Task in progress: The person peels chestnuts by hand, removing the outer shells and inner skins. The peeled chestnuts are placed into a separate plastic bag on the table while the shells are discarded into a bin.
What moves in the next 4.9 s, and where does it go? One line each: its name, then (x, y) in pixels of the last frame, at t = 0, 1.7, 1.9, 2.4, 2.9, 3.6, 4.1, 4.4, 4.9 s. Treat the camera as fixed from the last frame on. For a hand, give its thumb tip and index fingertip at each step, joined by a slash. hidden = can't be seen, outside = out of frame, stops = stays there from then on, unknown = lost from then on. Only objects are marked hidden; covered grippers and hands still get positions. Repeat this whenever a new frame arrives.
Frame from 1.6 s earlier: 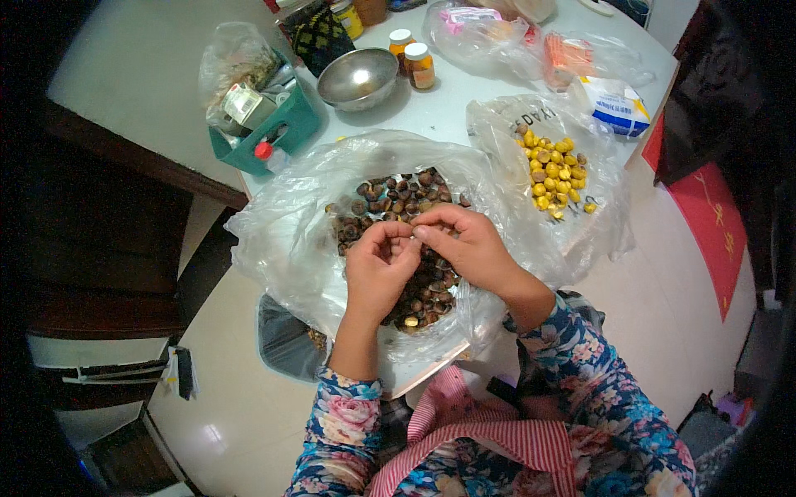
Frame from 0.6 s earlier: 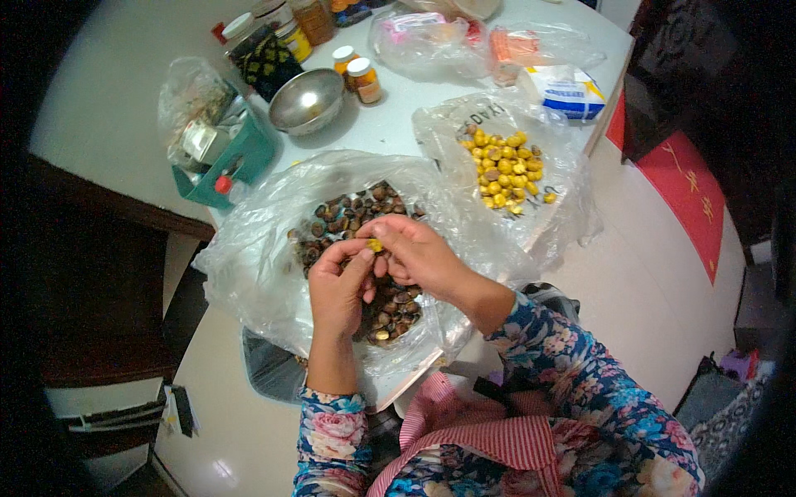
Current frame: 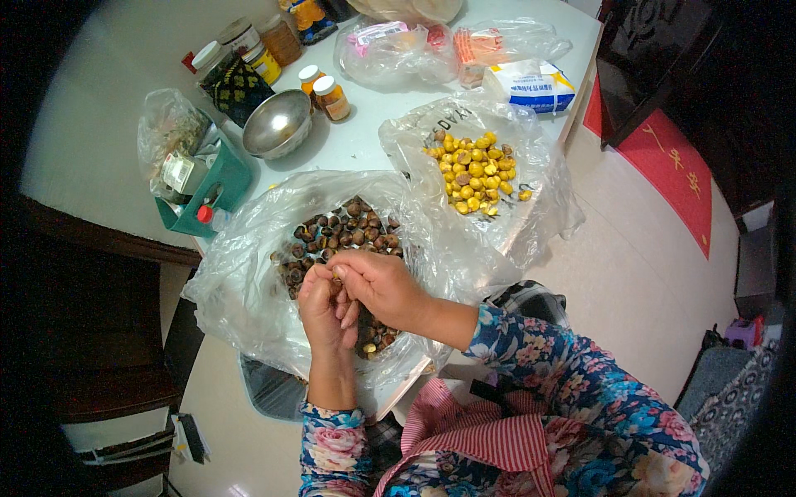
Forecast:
small chestnut: (336, 275) hidden (347, 272) (356, 255) (342, 269) (342, 278) (347, 280) (347, 282) (350, 275)
left hand: (324, 268)/(331, 271) (337, 267)/(332, 278) (343, 269)/(338, 281) (340, 261)/(349, 258) (332, 266)/(340, 269) (339, 276)/(341, 274) stops
right hand: (340, 273)/(335, 268) (345, 271)/(339, 265) (348, 266)/(342, 263) (364, 239)/(347, 252) (347, 265)/(342, 265) (346, 273)/(342, 272) (349, 275)/(347, 275) (348, 277)/(342, 275) (351, 269)/(346, 268)

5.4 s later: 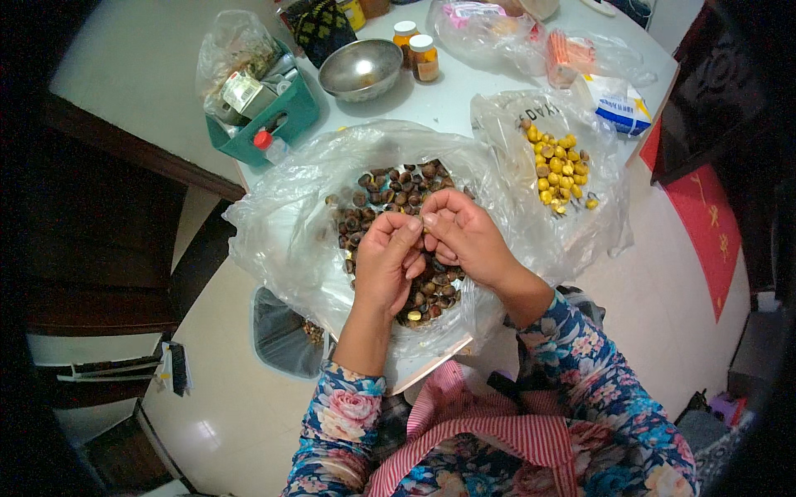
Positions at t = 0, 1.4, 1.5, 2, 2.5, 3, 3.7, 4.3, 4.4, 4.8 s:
small chestnut: (422, 221) (433, 214) (444, 192) (552, 125) hidden hidden hidden hidden hidden hidden
brown chestnut: hidden hidden hidden hidden hidden (417, 236) (393, 238) hidden hidden hidden
left hand: (414, 220)/(412, 225) (404, 241)/(414, 219) (393, 231)/(402, 220) (365, 203)/(362, 198) (380, 200)/(367, 188) (418, 238)/(412, 233) (396, 241)/(395, 243) (408, 286)/(402, 277) (419, 304)/(412, 284) (402, 279)/(396, 261)
right hand: (429, 217)/(424, 213) (445, 201)/(432, 201) (460, 186)/(444, 182) (560, 125)/(543, 114) (485, 159)/(465, 154) (427, 239)/(420, 224) (403, 238)/(396, 228) (436, 224)/(434, 217) (439, 230)/(440, 221) (446, 246)/(445, 235)

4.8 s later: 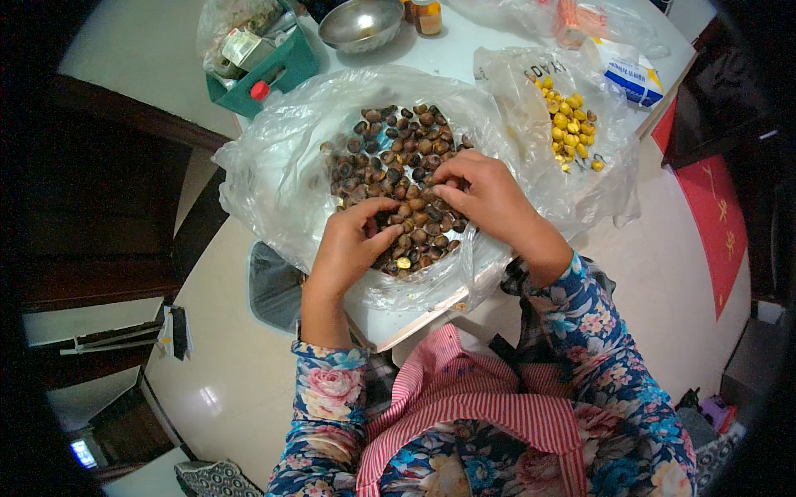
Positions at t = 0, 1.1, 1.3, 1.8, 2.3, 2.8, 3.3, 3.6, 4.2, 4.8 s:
split chestnut with yellow kernel: hidden (418, 191) (426, 193) (417, 224) (402, 224) (410, 203) (407, 192) (401, 200) (393, 219) (397, 201)
left hand: (394, 229)/(389, 210) (396, 269)/(394, 248) (400, 257)/(395, 234) (412, 231)/(413, 212) (400, 233)/(397, 225) (381, 220)/(389, 209) (398, 204)/(395, 198) (396, 210)/(392, 204) (383, 221)/(379, 217) (389, 210)/(385, 208)
right hand: (441, 195)/(441, 184) (426, 194)/(424, 192) (436, 181)/(425, 203) (424, 209)/(425, 228) (404, 229)/(415, 235) (418, 196)/(400, 206) (418, 190)/(405, 185) (406, 204)/(398, 191) (399, 226)/(387, 206) (402, 207)/(393, 194)

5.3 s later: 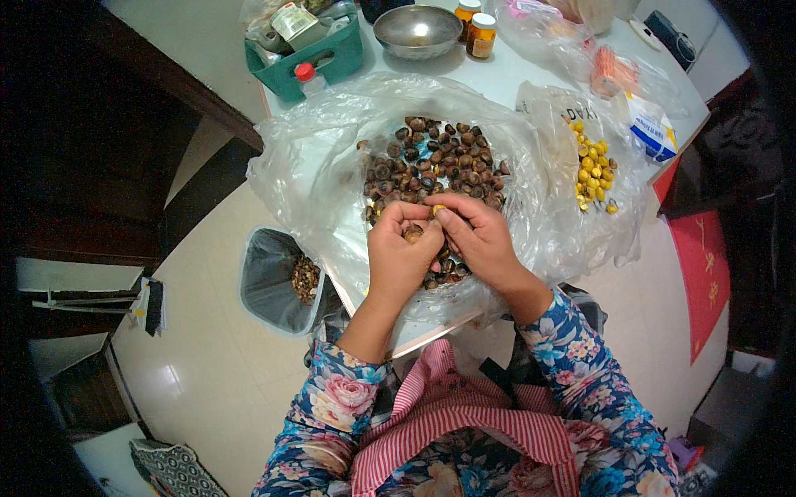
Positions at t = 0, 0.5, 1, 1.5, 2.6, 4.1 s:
brown chestnut shell pieces: (413, 232) (415, 232) (412, 229) hidden (425, 218) hidden
left hand: (439, 219)/(428, 218) (437, 219)/(422, 217) (436, 215)/(424, 214) (431, 210)/(432, 206) (423, 215)/(430, 212) (239, 261)/(247, 266)
right hand: (443, 215)/(433, 206) (438, 217)/(428, 207) (448, 207)/(430, 201) (461, 196)/(438, 195) (462, 198)/(440, 200) (635, 186)/(627, 177)

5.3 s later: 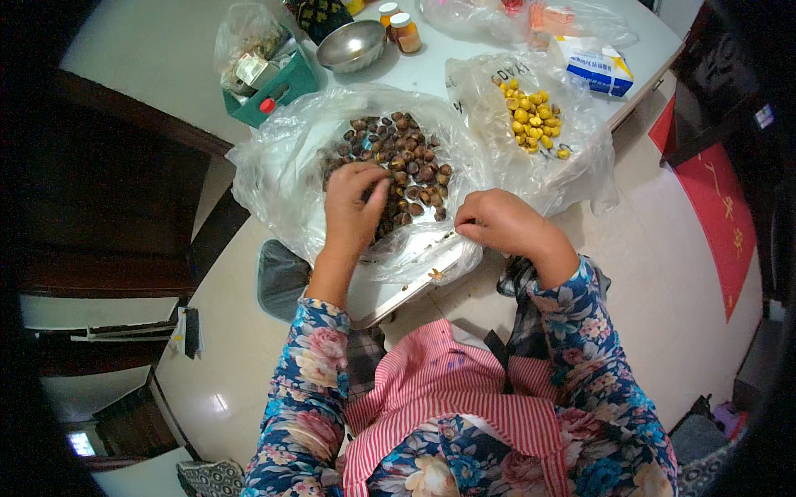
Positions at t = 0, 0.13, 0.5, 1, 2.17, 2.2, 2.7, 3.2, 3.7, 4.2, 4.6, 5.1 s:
brown chestnut: hidden hidden hidden hidden (381, 181) (378, 181) (381, 184) (379, 184) (386, 186) (388, 193) (391, 198) (393, 205)
left hand: (386, 185)/(383, 177) (399, 193)/(397, 183) (401, 213)/(400, 199) (385, 190)/(373, 184) (375, 187)/(379, 179) (375, 187)/(378, 179) (380, 192)/(377, 186) (377, 190)/(371, 190) (388, 189)/(382, 187) (388, 188)/(379, 187) (398, 195)/(389, 188) (401, 212)/(389, 205)
right hand: (466, 230)/(466, 225) (461, 226)/(462, 222) (441, 222)/(442, 217) (403, 184)/(402, 192) (381, 169)/(381, 191) (380, 170)/(381, 191) (380, 185)/(394, 189) (380, 184)/(396, 191) (386, 180)/(399, 195) (382, 177)/(390, 201) (392, 182)/(397, 202) (389, 198)/(392, 222)

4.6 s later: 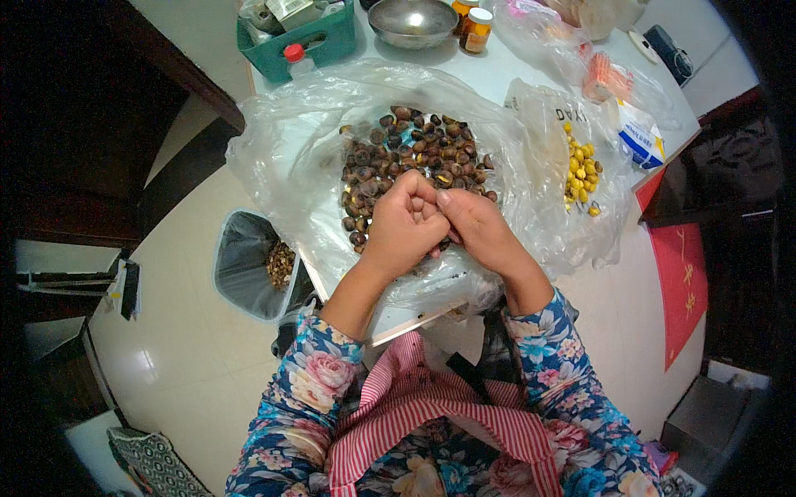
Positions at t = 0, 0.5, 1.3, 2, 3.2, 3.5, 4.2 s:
left hand: (444, 214)/(434, 202) (442, 234)/(433, 224) (360, 210)/(355, 191) (414, 190)/(399, 178) (426, 208)/(420, 204) (421, 198)/(413, 200) (429, 206)/(422, 199)
right hand: (443, 198)/(436, 220) (442, 219)/(432, 245) (435, 201)/(445, 200) (438, 198)/(438, 188) (427, 202)/(442, 205) (426, 194)/(439, 200) (444, 178)/(443, 197)

